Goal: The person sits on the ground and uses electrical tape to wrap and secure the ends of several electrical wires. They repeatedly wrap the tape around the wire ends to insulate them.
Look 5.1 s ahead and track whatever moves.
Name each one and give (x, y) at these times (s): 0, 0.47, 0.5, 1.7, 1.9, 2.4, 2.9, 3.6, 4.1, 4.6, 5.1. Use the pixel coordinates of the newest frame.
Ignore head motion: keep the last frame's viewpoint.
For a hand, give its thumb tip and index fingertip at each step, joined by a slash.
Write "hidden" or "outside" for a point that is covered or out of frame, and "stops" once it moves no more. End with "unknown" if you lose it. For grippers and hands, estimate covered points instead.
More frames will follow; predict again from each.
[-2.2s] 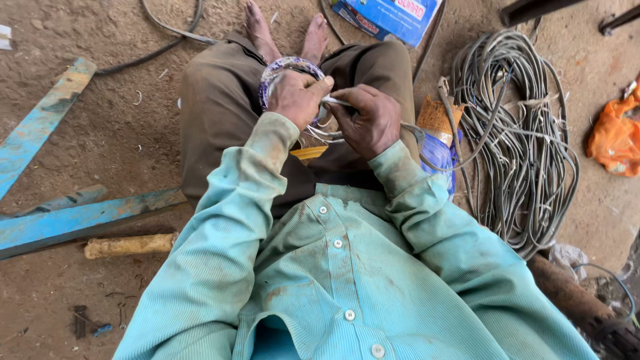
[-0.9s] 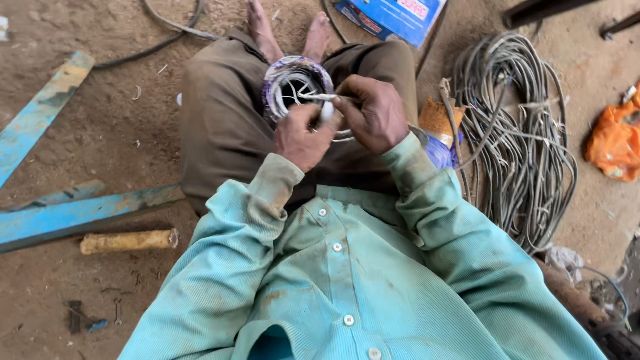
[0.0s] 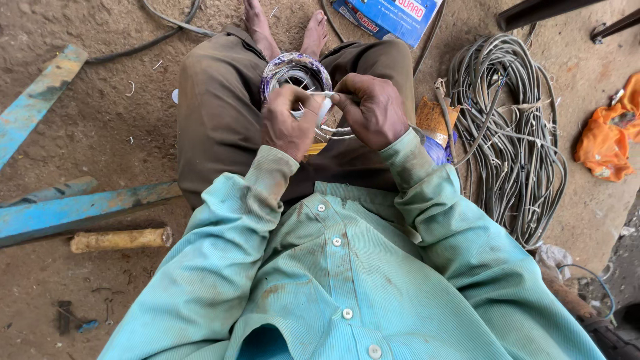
white electrical tape roll: (324, 110) (322, 72) (322, 74) (327, 106) (330, 100) (325, 75) (322, 83) (331, 102) (324, 74) (319, 83) (332, 93)
grey cable with white-taped wire ends: (380, 115) (381, 116) (382, 118) (374, 113) (379, 104) (378, 110) (379, 103) (379, 100) (374, 105) (376, 99) (373, 100)
left hand: (323, 100)/(315, 102) (334, 84)/(332, 89) (335, 84)/(333, 91) (323, 75)/(317, 85) (327, 98)/(326, 102) (337, 76)/(334, 93) (328, 92)/(331, 88) (327, 87)/(324, 96) (338, 73)/(336, 90) (325, 86)/(329, 88) (325, 72)/(326, 89)
right hand: (334, 97)/(338, 94) (331, 103)/(337, 95) (331, 103)/(338, 95) (331, 97)/(336, 92) (338, 87)/(339, 89) (330, 96)/(335, 89) (337, 84)/(336, 85) (338, 85)/(341, 83) (330, 92)/(333, 86) (336, 82)/(336, 81) (329, 86)/(330, 77)

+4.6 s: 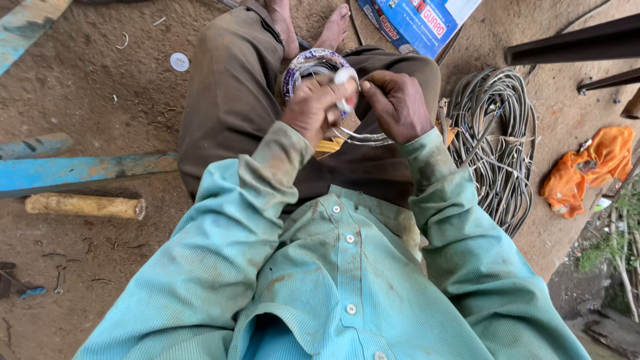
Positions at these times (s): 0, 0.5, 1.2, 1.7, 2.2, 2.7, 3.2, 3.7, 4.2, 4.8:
white electrical tape roll: (346, 85) (349, 95) (346, 69) (344, 96) (343, 57) (341, 91) (344, 93) (337, 61) (345, 95) (341, 98)
grey cable with white-taped wire ends: (400, 113) (398, 113) (397, 111) (397, 103) (395, 108) (395, 102) (392, 106) (393, 103) (395, 100) (391, 104)
left hand: (352, 89)/(354, 92) (347, 72)/(344, 90) (360, 69)/(353, 85) (341, 67)/(336, 79) (358, 66)/(355, 72) (347, 77)/(341, 92) (352, 67)/(349, 83) (346, 71)/(347, 69) (342, 73)/(336, 89) (339, 69)/(338, 86)
right hand: (365, 88)/(363, 87) (358, 91)/(360, 82) (356, 90)/(361, 82) (358, 79)/(361, 76) (355, 86)/(358, 77) (357, 77)/(359, 76) (351, 84)/(355, 78) (357, 81)/(356, 74) (353, 79)/(356, 73) (348, 82)/(351, 77)

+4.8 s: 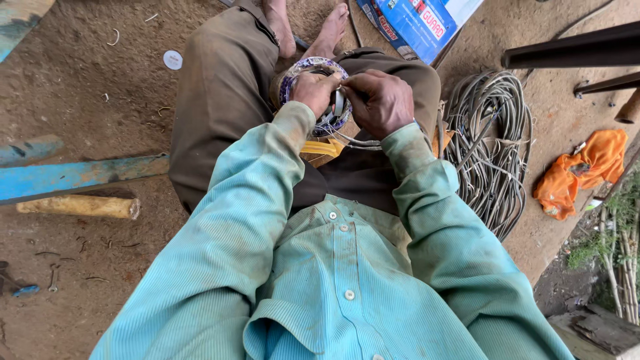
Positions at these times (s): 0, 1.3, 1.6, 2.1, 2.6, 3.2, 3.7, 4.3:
white electrical tape roll: (338, 102) (329, 72) (336, 99) (331, 65) (336, 102) (326, 38) (268, 62) (175, 101)
grey cable with white-taped wire ends: (388, 111) (388, 110) (388, 108) (387, 108) (390, 108) (409, 137) (392, 124) (379, 85)
left hand: (336, 72)/(335, 89) (343, 73)/(341, 80) (333, 76)/(328, 93) (339, 78)/(340, 72) (334, 77)/(329, 92) (342, 56)/(327, 47) outside (204, 110)/(188, 114)
right hand: (345, 89)/(348, 84) (344, 90)/(347, 84) (345, 84)/(346, 79) (346, 87)/(346, 80) (344, 84)/(346, 82) (339, 93)/(338, 87) (344, 107)/(347, 96) (343, 69)/(344, 34)

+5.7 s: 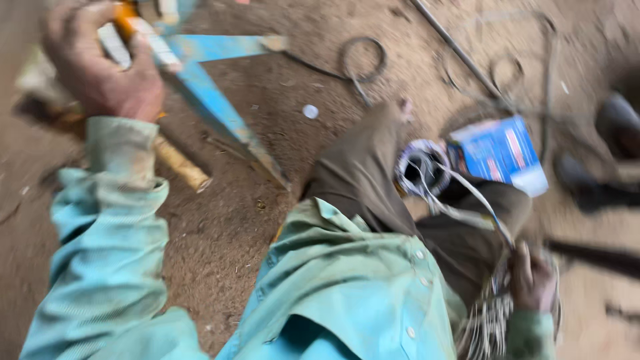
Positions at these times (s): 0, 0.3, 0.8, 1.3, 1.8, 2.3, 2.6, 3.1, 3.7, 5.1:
grey cable with white-taped wire ends: (503, 231) (478, 213) (488, 230) (481, 234) (484, 237) (482, 240) (480, 235) (499, 212) stops
left hand: (134, 55)/(113, 27) (297, 107)/(302, 91) (413, 163)/(409, 149) (369, 179)/(366, 160) (379, 170)/(384, 154) (391, 169)/(402, 156) (397, 165)/(404, 157) (408, 177)/(406, 175) (431, 187)/(434, 179) (432, 190)/(431, 191)
right hand: (522, 243)/(509, 259) (499, 232)/(509, 233) (495, 245)/(502, 248) (489, 244)/(499, 248) (493, 247)/(499, 251) (496, 243)/(500, 248) (497, 240)/(499, 245) (508, 223)/(495, 236) (510, 216)/(497, 229) (508, 219)/(499, 231)

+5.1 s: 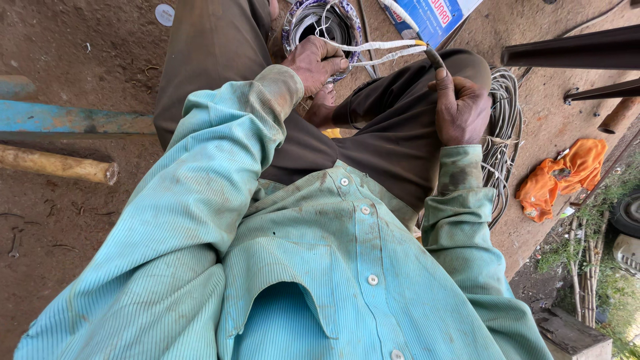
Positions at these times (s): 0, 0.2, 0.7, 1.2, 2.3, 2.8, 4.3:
grey cable with white-taped wire ends: (431, 53) (432, 56) (429, 61) (426, 67) (427, 73) (403, 83) (381, 70)
left hand: (346, 64)/(347, 64) (339, 64)/(339, 63) (305, 47)/(315, 40) (328, 8)/(324, 10) (363, 73)/(359, 45) (376, 90)/(375, 76) (353, 74)/(358, 7)
right hand: (442, 68)/(436, 83) (441, 71)/(438, 83) (438, 83)/(442, 88) (431, 86)/(433, 92) (429, 98)/(436, 97) (438, 154)/(448, 133) (438, 161)/(440, 160)

